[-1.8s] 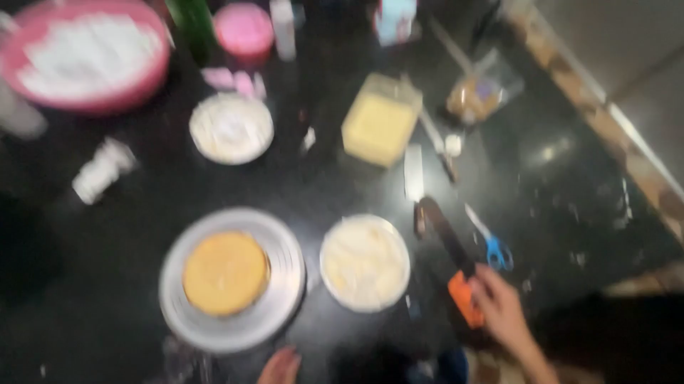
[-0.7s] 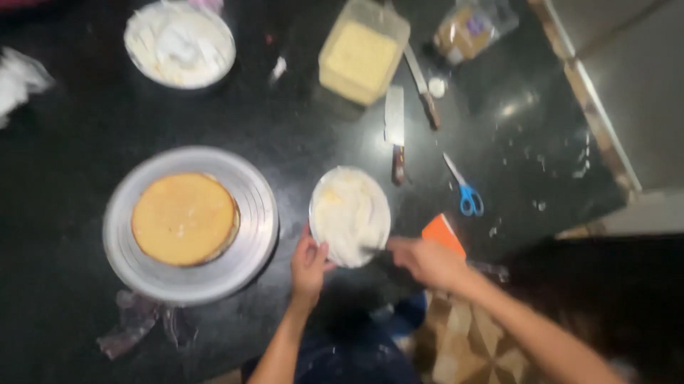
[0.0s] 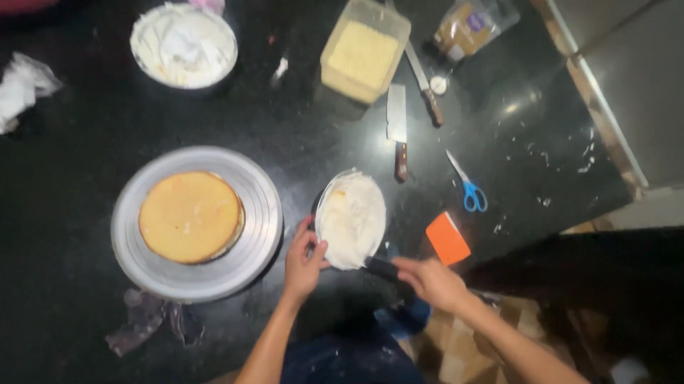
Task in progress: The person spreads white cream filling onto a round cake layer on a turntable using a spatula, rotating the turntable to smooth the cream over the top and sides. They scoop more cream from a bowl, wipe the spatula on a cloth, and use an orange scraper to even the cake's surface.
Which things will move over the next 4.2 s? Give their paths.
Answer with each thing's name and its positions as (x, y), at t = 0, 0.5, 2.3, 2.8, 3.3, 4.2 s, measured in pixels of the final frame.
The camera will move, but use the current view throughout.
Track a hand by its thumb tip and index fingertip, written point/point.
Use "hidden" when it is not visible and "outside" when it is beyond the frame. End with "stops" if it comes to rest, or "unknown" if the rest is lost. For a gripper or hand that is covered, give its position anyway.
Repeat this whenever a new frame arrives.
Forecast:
long metal icing spatula with black handle: (391, 270) (379, 254) (379, 273) (387, 253) (378, 264) (319, 242)
metal bowl of off-white cream: (351, 220) (349, 215) (369, 201) stops
left hand: (326, 242)/(321, 247) (323, 240)/(320, 246) (322, 224)/(328, 217) unknown
right hand: (412, 269)/(402, 250) (387, 279)/(383, 258) (390, 277)/(383, 266) (391, 266)/(394, 251) (383, 283)/(389, 261) (329, 269)/(329, 246)

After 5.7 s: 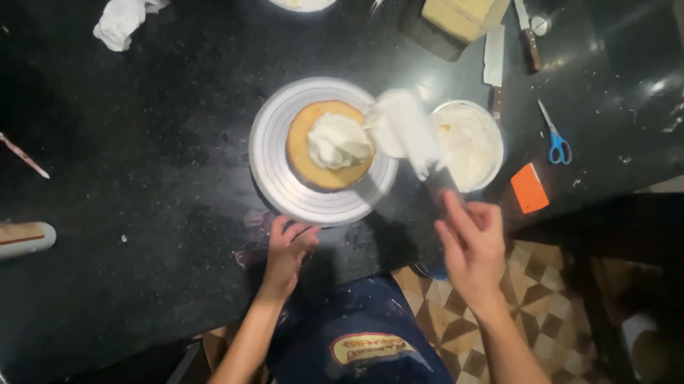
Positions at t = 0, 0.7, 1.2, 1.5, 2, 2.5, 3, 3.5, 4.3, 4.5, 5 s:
long metal icing spatula with black handle: (440, 188) (393, 178) (375, 217) (417, 202) (420, 204) (400, 223) (407, 222) (415, 210) (407, 221) (469, 192) (455, 204)
round silver cake turntable: (324, 151) (324, 153) (325, 156) (329, 151) (323, 155) (323, 150) (324, 153) (324, 148) (335, 152) (332, 151) (329, 134)
round layered sponge cake: (330, 145) (331, 147) (333, 150) (339, 146) (332, 148) (334, 142) (337, 143) (335, 140) (344, 143) (340, 139) (335, 121)
left hand: (315, 239)/(301, 213) (306, 234)/(300, 217) (305, 237)/(299, 222) (307, 238)/(303, 224) (308, 241)/(303, 226) (307, 239)/(300, 222) (309, 244)/(301, 224) (307, 241)/(299, 221) (285, 205)/(288, 200) (279, 193)/(285, 194) (256, 112)/(268, 113)
right hand: (436, 224)/(440, 193) (396, 219)/(389, 192) (397, 226)/(387, 199) (412, 230)/(404, 203) (415, 240)/(409, 213) (414, 244)/(408, 218) (414, 245)/(407, 219) (413, 244)/(409, 218) (417, 246)/(412, 223) (450, 210)/(463, 190) (441, 232)/(454, 215)

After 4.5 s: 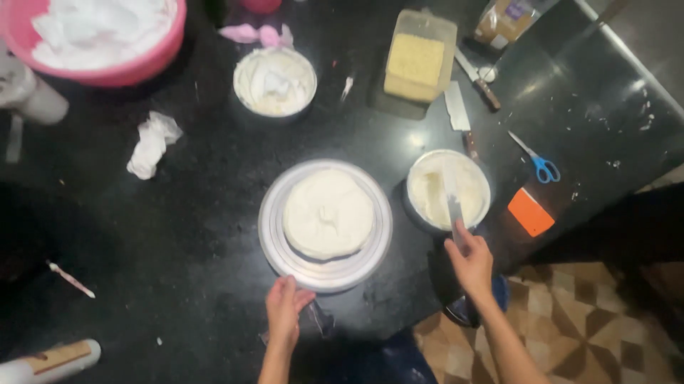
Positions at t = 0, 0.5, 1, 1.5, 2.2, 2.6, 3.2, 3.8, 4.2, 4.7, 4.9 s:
long metal icing spatula with black handle: (457, 226) (454, 239) (454, 249) (454, 262) (406, 247) (402, 252) (398, 258) (394, 257) (471, 216) (530, 239) (506, 188)
round silver cake turntable: (326, 225) (322, 210) (317, 193) (366, 190) (377, 203) (381, 205) (383, 209) (385, 209) (359, 201) (335, 205) (317, 217)
round layered sponge cake: (328, 213) (324, 198) (321, 180) (388, 169) (400, 188) (407, 192) (409, 200) (410, 202) (375, 193) (348, 198) (327, 208)
left hand: (289, 276)/(295, 275) (252, 212)/(263, 209) (334, 268)/(340, 262) (412, 303)/(408, 284) (408, 306)/(410, 272) (403, 307)/(405, 277) (400, 310)/(399, 281) (399, 311)/(397, 281) (358, 313)/(348, 289) (364, 300)/(350, 281) (409, 278)/(405, 267)
right hand: (446, 247)/(452, 226) (450, 270)/(457, 250) unknown

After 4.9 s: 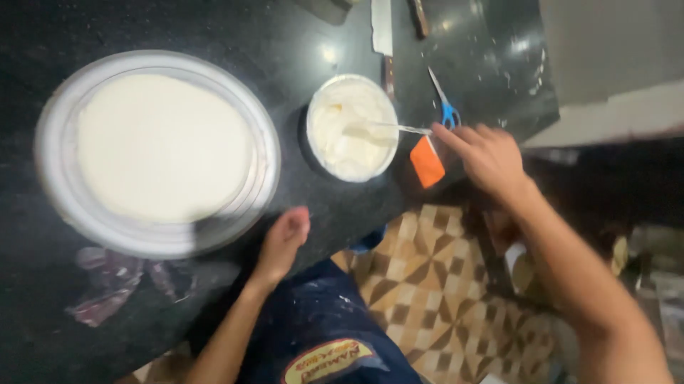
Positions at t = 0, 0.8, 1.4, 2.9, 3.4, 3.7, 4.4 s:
long metal icing spatula with black handle: (425, 131) (382, 180) (394, 146) (371, 222) (403, 209) (394, 198) (380, 192)
metal bowl of off-white cream: (352, 128) (342, 140) (350, 127) (335, 144) (338, 146) (339, 146) (322, 100)
left hand: (299, 222)/(297, 208) (315, 156)/(306, 148) (319, 158)/(313, 158) (301, 166)/(300, 172) (301, 169)/(302, 167) (306, 172)/(309, 176) (298, 178)/(289, 160)
right hand: (463, 148)/(435, 126) (392, 190)/(382, 171) (398, 162)/(393, 146) (382, 241)/(376, 223) (411, 234)/(403, 222) (402, 217)/(397, 200) (387, 197)/(375, 182)

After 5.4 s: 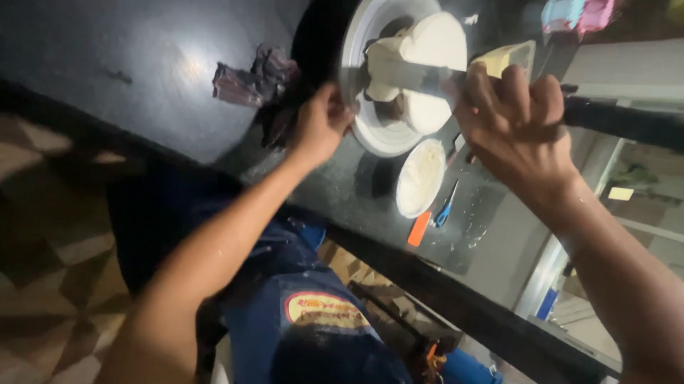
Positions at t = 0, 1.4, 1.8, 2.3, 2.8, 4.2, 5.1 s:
long metal icing spatula with black handle: (454, 85) (442, 107) (486, 186) (436, 256) (419, 259) (434, 103) (467, 115)
metal bowl of off-white cream: (420, 178) (420, 178) (420, 178) (403, 219) (410, 193) stops
round silver cake turntable: (390, 73) (376, 75) (374, 106) (392, 140) (392, 140) (374, 68) (397, 100)
round layered sponge cake: (421, 70) (409, 73) (408, 110) (420, 144) (420, 144) (404, 66) (428, 100)
left hand: (355, 113)/(350, 98) (341, 85)/(336, 61) (306, 142)/(302, 118) (385, 255)/(379, 220) (367, 219)/(364, 194) (344, 89)/(329, 61) (359, 128)/(357, 109)
right hand: (473, 98)/(463, 78) (463, 121)/(462, 111) (496, 198)/(490, 180) (442, 263)/(439, 251) (429, 260)/(421, 248) (462, 110)/(443, 99) (478, 122)/(468, 111)

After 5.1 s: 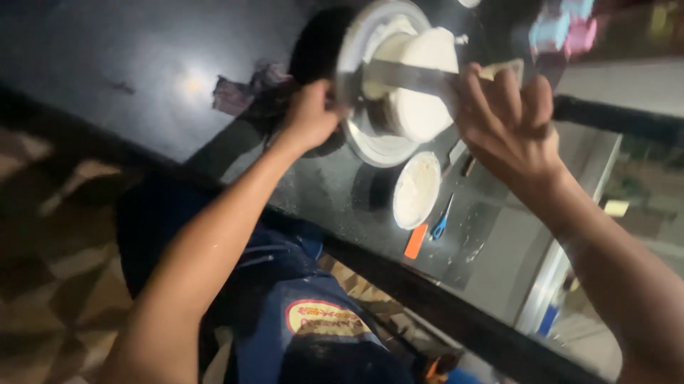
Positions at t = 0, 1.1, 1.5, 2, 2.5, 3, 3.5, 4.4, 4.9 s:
long metal icing spatula with black handle: (454, 87) (403, 269) (470, 178) (396, 76) (393, 95) (393, 67) (396, 89) (396, 115) (397, 119)
round silver cake turntable: (385, 83) (305, 111) (347, 88) (345, 70) (349, 76) (347, 66) (349, 81) (359, 80) (357, 85)
round layered sponge cake: (415, 83) (316, 111) (378, 85) (377, 68) (380, 75) (378, 72) (377, 86) (388, 80) (385, 84)
left hand: (347, 111)/(345, 92) (372, 247)/(370, 207) (316, 149)/(320, 143) (310, 111)/(309, 103) (310, 97)/(308, 82) (318, 124)/(313, 122) (309, 105)/(303, 90) (307, 41)/(305, 45) (299, 43)/(299, 45)
right hand: (465, 94)/(456, 82) (408, 269)/(400, 257) (477, 199)/(476, 189) (418, 93)/(405, 78) (411, 114)/(393, 99) (419, 82)/(402, 69) (422, 93)/(407, 82) (420, 122)/(402, 111) (423, 124)/(403, 113)

